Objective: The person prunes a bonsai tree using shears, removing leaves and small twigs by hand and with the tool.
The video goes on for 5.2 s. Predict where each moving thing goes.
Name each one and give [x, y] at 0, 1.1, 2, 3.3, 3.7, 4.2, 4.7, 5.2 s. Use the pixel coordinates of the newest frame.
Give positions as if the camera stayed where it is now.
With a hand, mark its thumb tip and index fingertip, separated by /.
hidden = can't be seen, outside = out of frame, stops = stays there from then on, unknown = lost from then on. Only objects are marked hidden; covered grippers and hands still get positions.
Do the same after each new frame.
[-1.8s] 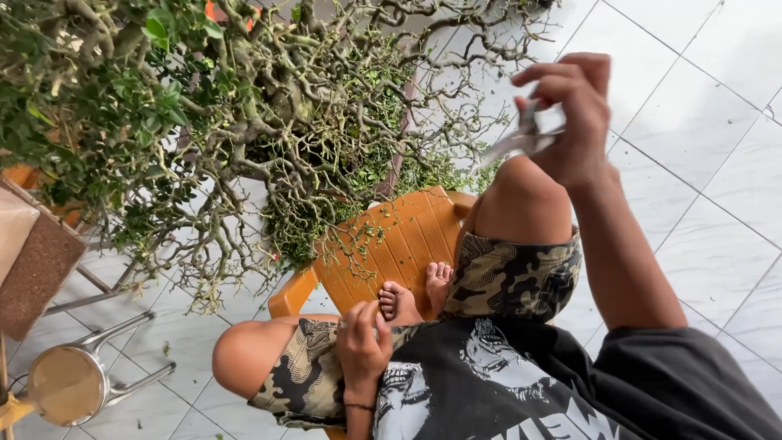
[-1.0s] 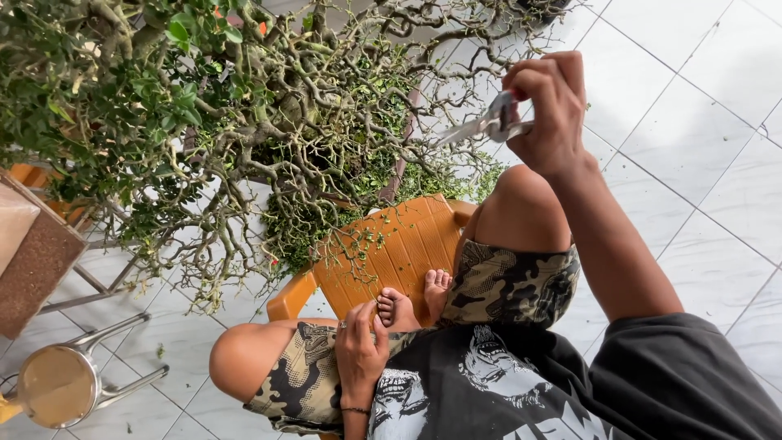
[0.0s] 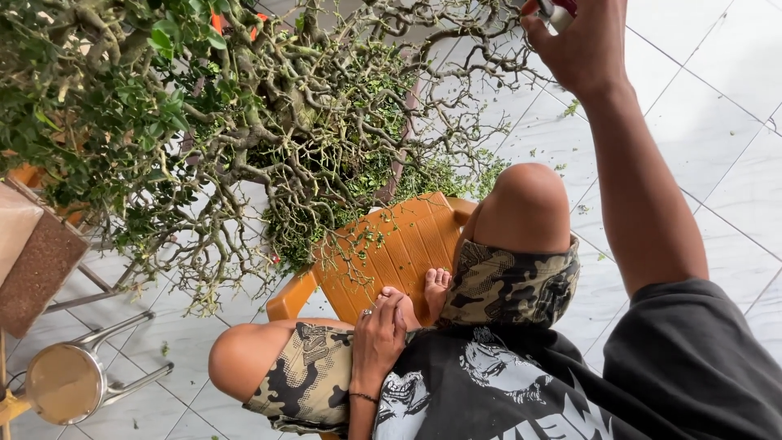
red and white pruning shears: [552, 9] [624, 178] [622, 178] [553, 109] [559, 107] [556, 119] [692, 168] [625, 224]
left hand: [399, 311]/[400, 295] [468, 145]/[466, 128] [471, 136]/[480, 135] [428, 255]/[429, 240] [427, 257]/[429, 241] [428, 259]/[430, 244] [428, 262]/[428, 249] [445, 248]/[444, 251]
right hand: [526, 18]/[530, 15] [582, 176]/[596, 174] [576, 175]/[592, 172] [493, 88]/[511, 105] [496, 83]/[523, 102] [487, 109]/[516, 120] [631, 144]/[643, 154] [592, 222]/[599, 226]

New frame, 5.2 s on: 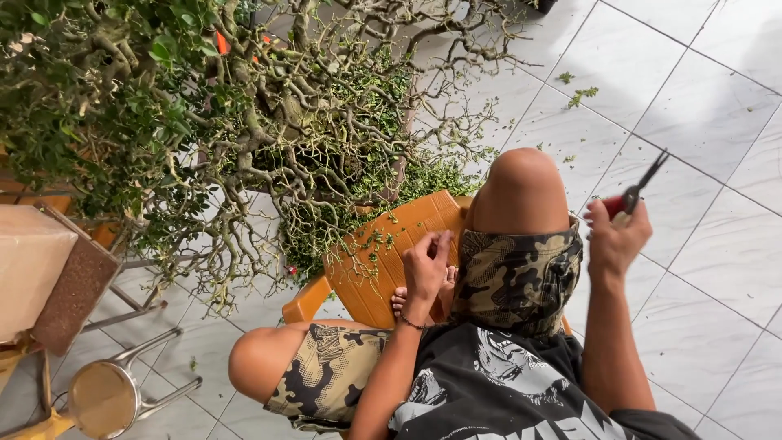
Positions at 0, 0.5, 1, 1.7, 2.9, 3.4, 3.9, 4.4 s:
red and white pruning shears: [629, 199] [595, 212] [596, 207] [517, 196] [487, 179] [544, 247] [545, 257] [539, 254]
potted bonsai tree: [263, 128] [263, 128] [263, 128] [263, 128] [263, 128] [263, 128] [296, 148] [308, 132]
left hand: [450, 236]/[450, 241] [455, 158]/[460, 135] [456, 140]/[459, 130] [474, 205]/[482, 205] [464, 206]/[454, 158] [421, 326]/[420, 318] [363, 227]/[346, 213] [398, 202]/[362, 187]
right hand: [596, 200]/[604, 203] [583, 197]/[587, 195] [583, 198]/[587, 195] [519, 210]/[537, 248] [482, 187]/[503, 215] [531, 265]/[536, 269] [530, 267]/[542, 270] [532, 261]/[550, 257]

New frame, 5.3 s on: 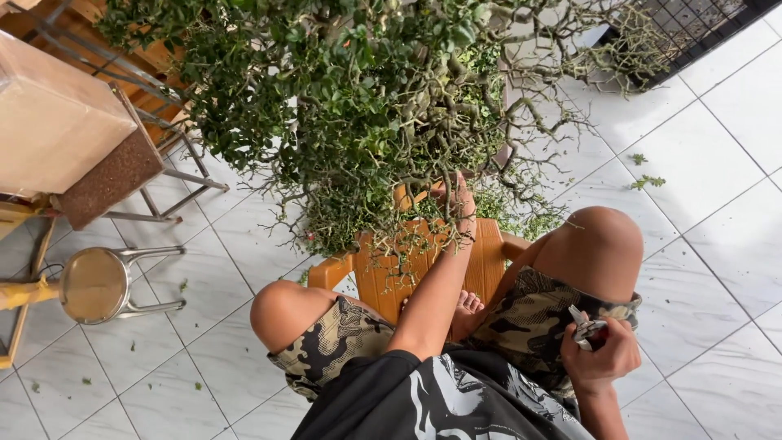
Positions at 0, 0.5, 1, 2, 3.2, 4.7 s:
red and white pruning shears: [586, 329] [589, 327] [590, 324] [591, 309] [558, 308] [395, 222]
potted bonsai tree: [385, 110] [391, 121] [383, 121] [381, 135] stops
left hand: [457, 172]/[431, 186] [470, 168]/[476, 181] [476, 214]/[479, 226] [356, 415]/outside [365, 287]/[383, 309] [357, 223]/[384, 198]
right hand: [582, 319]/[603, 320] [576, 316]/[601, 321] [579, 314]/[603, 319] [583, 310]/[604, 311] [558, 308]/[571, 303] [408, 227]/[369, 247]

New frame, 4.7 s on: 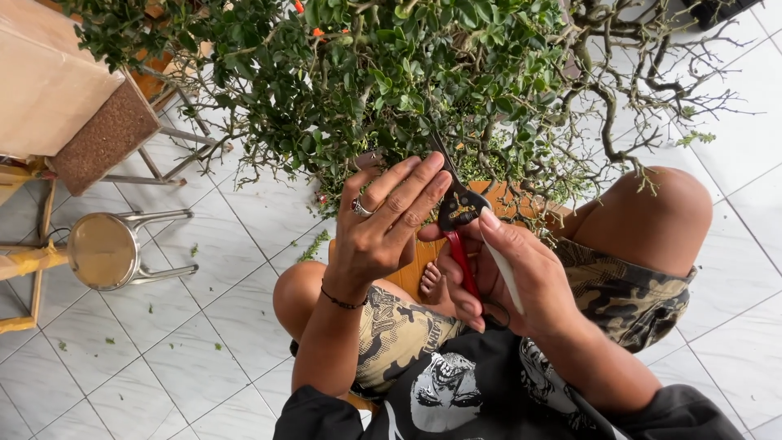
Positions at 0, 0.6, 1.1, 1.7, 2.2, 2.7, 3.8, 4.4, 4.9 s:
red and white pruning shears: [461, 208] [474, 216] [498, 223] [474, 229] [470, 223] [457, 220] [454, 227] [468, 222] [471, 225]
left hand: [411, 209]/[446, 175] [420, 208]/[466, 183] [409, 208]/[451, 181] [424, 216]/[447, 181] [418, 215]/[450, 188] [413, 223]/[438, 188] [410, 222]/[437, 194] [419, 212]/[451, 191] [422, 213]/[454, 193]
right hand: [483, 216]/[423, 238] [503, 229]/[443, 248] [514, 242]/[455, 245] [481, 243]/[481, 299] [497, 229]/[433, 247] [488, 234]/[437, 261] [479, 228]/[437, 269] [471, 237]/[466, 283] [461, 245]/[460, 228]

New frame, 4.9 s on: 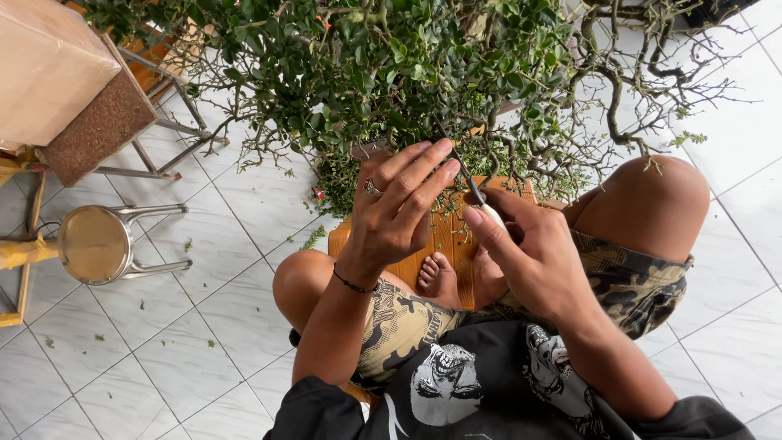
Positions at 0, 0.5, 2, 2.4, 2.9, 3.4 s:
red and white pruning shears: [478, 200] [476, 201] [556, 270] [554, 272] [528, 251] [489, 214]
left hand: [430, 185]/[464, 163] [429, 184]/[460, 162] [414, 127]/[434, 119] [438, 107]/[436, 151] [438, 118]/[415, 138] [411, 167]/[398, 144]
right hand: [469, 218]/[466, 205] [468, 219]/[463, 196] [557, 293]/[524, 264] [556, 295]/[519, 270] [537, 274]/[494, 258] [488, 226]/[476, 264]

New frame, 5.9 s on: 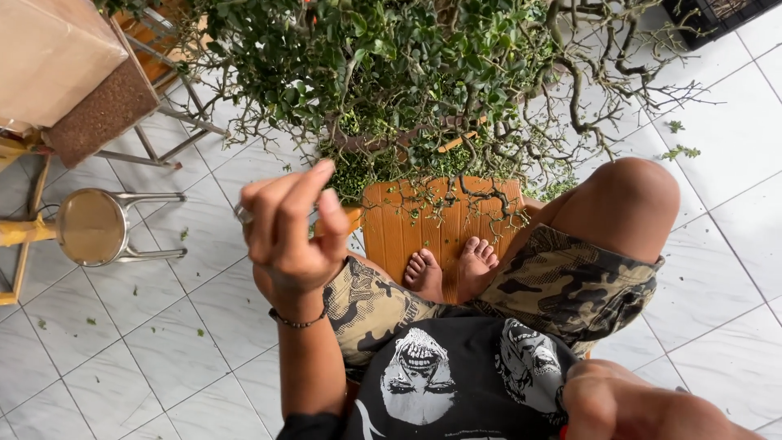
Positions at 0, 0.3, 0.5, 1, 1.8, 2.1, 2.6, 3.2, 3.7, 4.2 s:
red and white pruning shears: hidden [593, 424] [555, 266] [429, 192] [421, 186] [425, 195] [429, 192] [429, 191] [434, 178] [426, 174]
left hand: [324, 191]/[324, 169] [390, 117]/[389, 110] [393, 127]/[381, 121] [382, 128]/[377, 124] [377, 128]/[374, 128] [376, 131]/[375, 130] [380, 132]/[379, 127] [378, 131]/[379, 131] [374, 138]/[405, 101] [379, 146]/[414, 103]

